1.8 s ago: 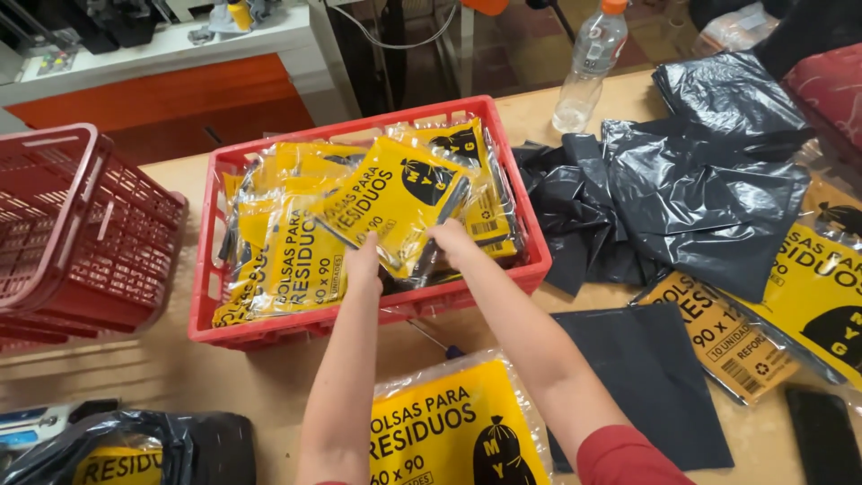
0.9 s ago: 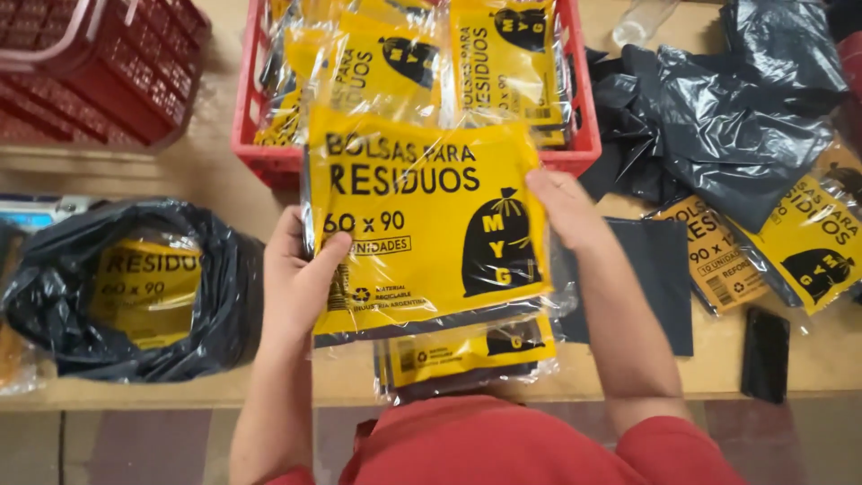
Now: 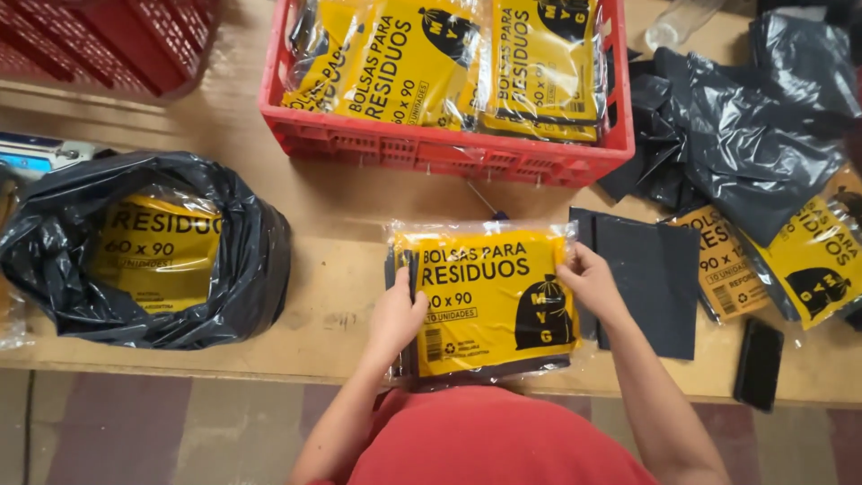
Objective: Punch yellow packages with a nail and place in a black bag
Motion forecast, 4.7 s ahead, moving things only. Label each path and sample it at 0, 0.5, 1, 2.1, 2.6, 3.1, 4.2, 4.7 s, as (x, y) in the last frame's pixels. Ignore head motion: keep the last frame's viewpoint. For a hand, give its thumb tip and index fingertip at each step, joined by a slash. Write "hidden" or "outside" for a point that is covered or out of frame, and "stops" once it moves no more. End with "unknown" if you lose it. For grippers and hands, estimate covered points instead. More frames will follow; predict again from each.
yellow 60x90 package: (493, 302) (491, 301) (484, 296) (491, 299) (485, 299) (486, 298) (482, 291) (470, 286)
stack of yellow packages: (474, 313) (474, 313) (475, 309) (483, 306) (479, 307) (479, 307) (479, 300) (472, 290)
metal nail: hidden (572, 232) (573, 229) (422, 241) hidden hidden hidden hidden
left hand: (426, 297)/(414, 272) (422, 234)/(415, 248) (410, 228)/(408, 242) (409, 238)/(413, 233) (408, 241)/(414, 237) (414, 241)/(419, 238) (406, 291)/(382, 283) (411, 292)/(391, 271)
right hand: (552, 270)/(561, 270) (549, 277)/(542, 257) (580, 238)/(582, 237) (426, 248)/(427, 242) (416, 250)/(418, 245) (418, 249)/(422, 243) (549, 278)/(553, 286) (532, 293)/(521, 291)

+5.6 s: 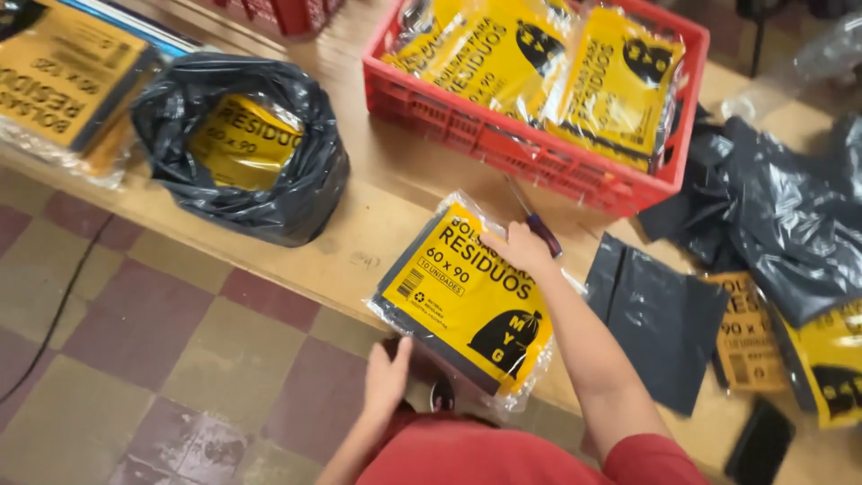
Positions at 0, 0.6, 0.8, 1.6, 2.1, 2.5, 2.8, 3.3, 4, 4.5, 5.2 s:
yellow 60x90 package: (469, 299) (426, 362) (384, 385) (179, 191) (236, 177) (225, 172) (211, 159) (243, 175) (234, 169) (235, 162) (253, 165)
stack of yellow packages: (465, 304) (424, 365) (380, 387) (179, 191) (236, 177) (225, 172) (211, 159) (243, 175) (234, 169) (234, 160) (250, 164)
black plastic bag: (242, 145) (242, 145) (242, 145) (242, 145) (242, 145) (242, 145) (242, 145) (255, 78) (336, 131) (314, 116) (294, 113)
left hand: (406, 337)/(391, 344) (385, 367)/(396, 360) (354, 396)/(368, 378) (109, 151)/(153, 134) (219, 132)/(249, 141) (225, 119)/(247, 137) (181, 66)/(220, 113) (199, 81)/(205, 88) (338, 92)/(356, 107) (248, 63)/(265, 66) (189, 86)/(210, 91)
right hand: (481, 234)/(505, 246) (436, 341)/(436, 332) (393, 387)/(389, 358) (211, 228)/(225, 204) (236, 210)/(247, 202) (217, 201)/(238, 206) (237, 198)/(248, 207) (234, 191)/(249, 201) (220, 191)/(240, 196) (237, 188)/(252, 197) (258, 186)/(273, 197)

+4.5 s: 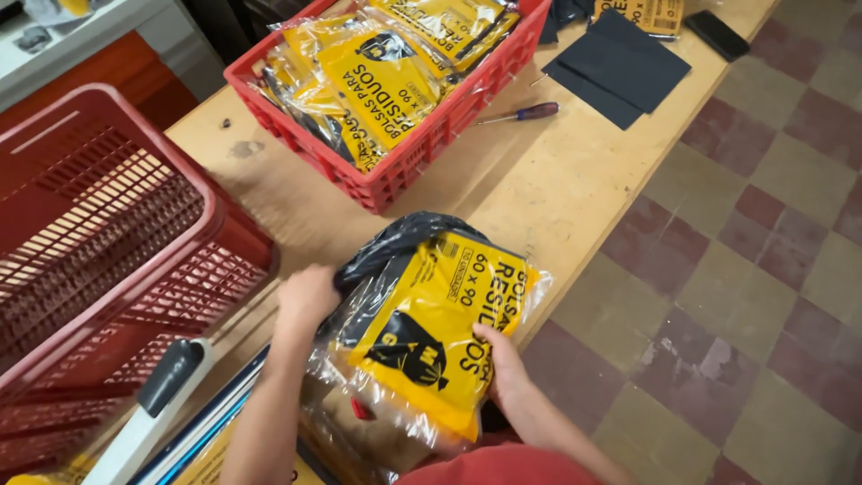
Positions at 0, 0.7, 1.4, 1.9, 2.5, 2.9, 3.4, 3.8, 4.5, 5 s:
yellow 60x90 package: (434, 330) (442, 311) (439, 312) (424, 308) (428, 313) (418, 305) (428, 296) (431, 305) (388, 333) (371, 331)
stack of yellow packages: (431, 330) (439, 314) (437, 315) (422, 311) (425, 316) (415, 307) (425, 298) (428, 308) (386, 336) (369, 334)
black plastic bag: (397, 249) (389, 260) (395, 259) (395, 257) (407, 258) (394, 248) (392, 251) (384, 258) (426, 289) (446, 303)
left hand: (337, 286)/(335, 276) (332, 358)/(334, 344) (369, 373)/(343, 347) (372, 403)/(367, 391) (452, 403)/(435, 390) (462, 409)/(437, 376) (493, 364)/(473, 377) (519, 267)/(509, 259) (502, 283)/(491, 280) (471, 233)/(464, 226)
right hand: (471, 327)/(470, 325) (479, 305)/(474, 305) (453, 328)/(443, 338) (444, 316)/(433, 323) (441, 321)/(441, 325) (440, 337)/(456, 331) (464, 344)/(453, 324) (486, 348)/(500, 319) (546, 249)/(548, 254) (481, 233)/(476, 185)

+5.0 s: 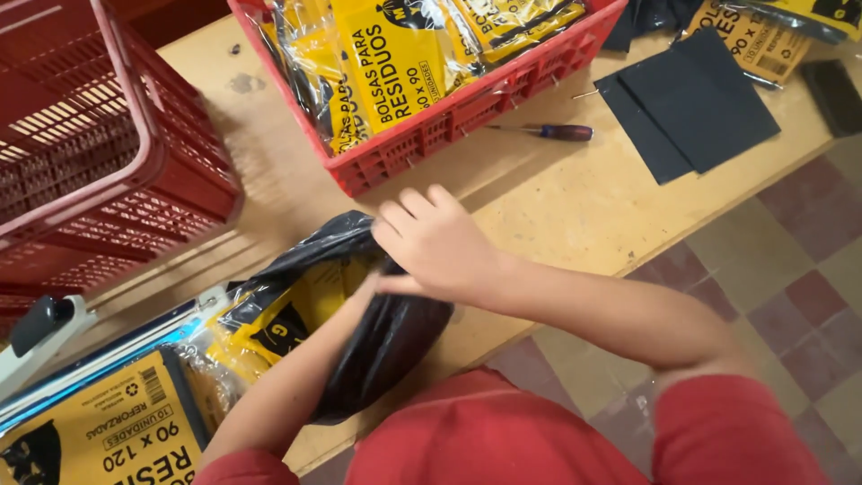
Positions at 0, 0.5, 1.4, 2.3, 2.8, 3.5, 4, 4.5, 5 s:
yellow 60x90 package: (283, 323) (295, 316) (381, 324) (416, 240) (406, 273) (386, 341) hidden hidden hidden
stack of yellow packages: (280, 326) (293, 320) (376, 331) (416, 240) (406, 273) (386, 341) hidden hidden hidden
black plastic bag: (364, 323) (361, 315) (391, 317) (387, 311) (371, 324) (394, 337) (387, 355) (414, 318) (413, 324)
left hand: (426, 254)/(424, 242) (409, 262)/(407, 241) (292, 367)/(292, 355) (265, 361)/(256, 355) (346, 435)/(342, 400) (348, 422)/(343, 417) (398, 359)/(320, 256) (427, 358)/(394, 294) (400, 313)/(403, 320)
right hand: (366, 292)/(389, 232) (383, 210)/(389, 203) (514, 259)/(508, 258) (376, 318)/(377, 303) (408, 342)/(412, 331) (539, 284)/(549, 272) (427, 401)/(367, 294) (411, 294)/(412, 290) (429, 337)/(414, 309)

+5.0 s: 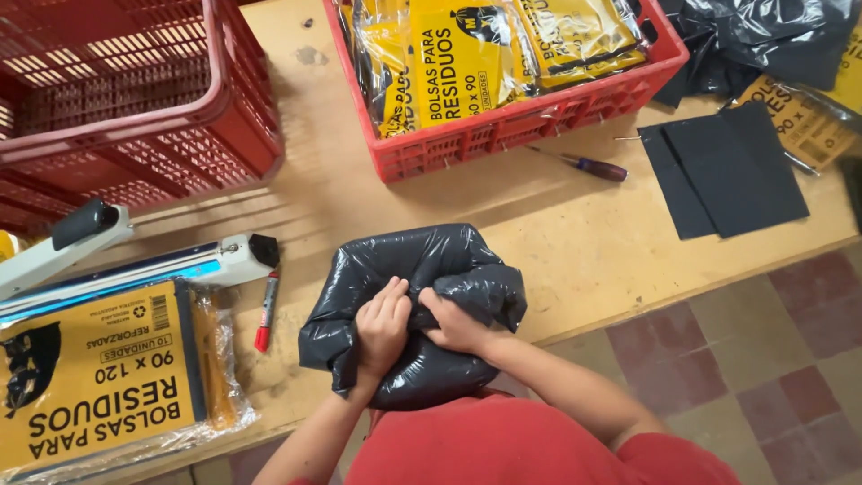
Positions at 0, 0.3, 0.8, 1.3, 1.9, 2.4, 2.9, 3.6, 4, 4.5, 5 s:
black plastic bag: (415, 313) (415, 315) (421, 313) (434, 311) (435, 319) (443, 317) (442, 299) (438, 299) (433, 301) (418, 312) (419, 314)
purple-handled screwdriver: (586, 164) (586, 164) (576, 161) (517, 163) (514, 211) (474, 387) (569, 184) (550, 181) stops
left hand: (407, 297)/(407, 305) (429, 325)/(411, 292) (401, 308)/(408, 309) (405, 304)/(408, 288) (392, 293)/(400, 273) (387, 294)/(394, 270) (396, 275)/(392, 277) (401, 276)/(397, 271) (401, 285)/(401, 282) (390, 309)/(397, 299) (385, 318)/(379, 319)
right hand: (426, 329)/(419, 299) (436, 311)/(422, 291) (588, 170)/(607, 151) (545, 181)/(550, 157) (498, 200)/(510, 190) (476, 415)/(473, 380) (610, 183)/(599, 199) (570, 225)/(558, 203) (600, 250)/(595, 261) (434, 329)/(405, 266) (434, 294)/(436, 292)

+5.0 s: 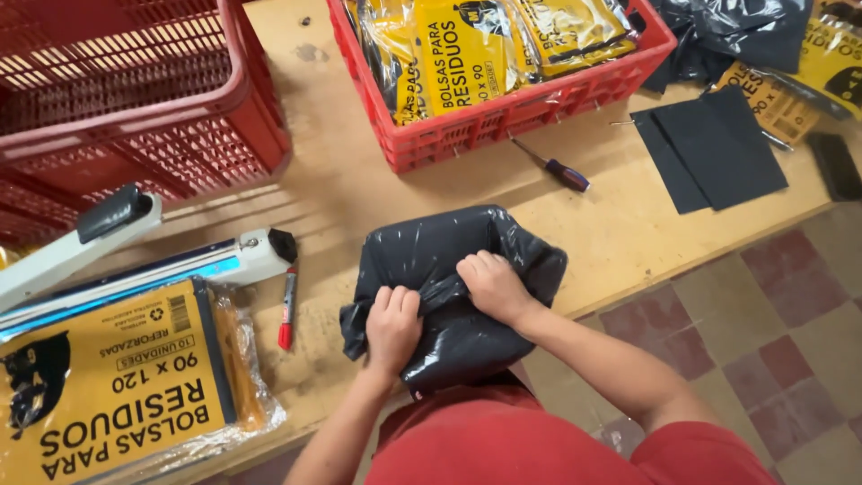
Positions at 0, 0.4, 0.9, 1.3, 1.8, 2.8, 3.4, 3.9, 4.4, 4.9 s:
black plastic bag: (451, 296) (449, 295) (457, 298) (454, 291) (448, 290) (450, 290) (457, 301) (471, 295) (464, 300) (459, 304)
left hand: (420, 302)/(412, 304) (410, 299)/(409, 293) (396, 293)/(397, 276) (423, 302)/(410, 308) (413, 297)/(393, 305) (407, 288)/(351, 261) (412, 311)/(386, 327) (521, 313)/(509, 331) (494, 258)/(502, 270) (446, 294)/(440, 299)
right hand: (464, 277)/(465, 274) (460, 289)/(460, 271) (466, 270)/(465, 254) (481, 279)/(486, 275) (476, 277)/(492, 273) (475, 254)/(513, 245) (506, 277)/(515, 296) (422, 276)/(447, 277) (432, 315)/(451, 300) (452, 283)/(462, 281)

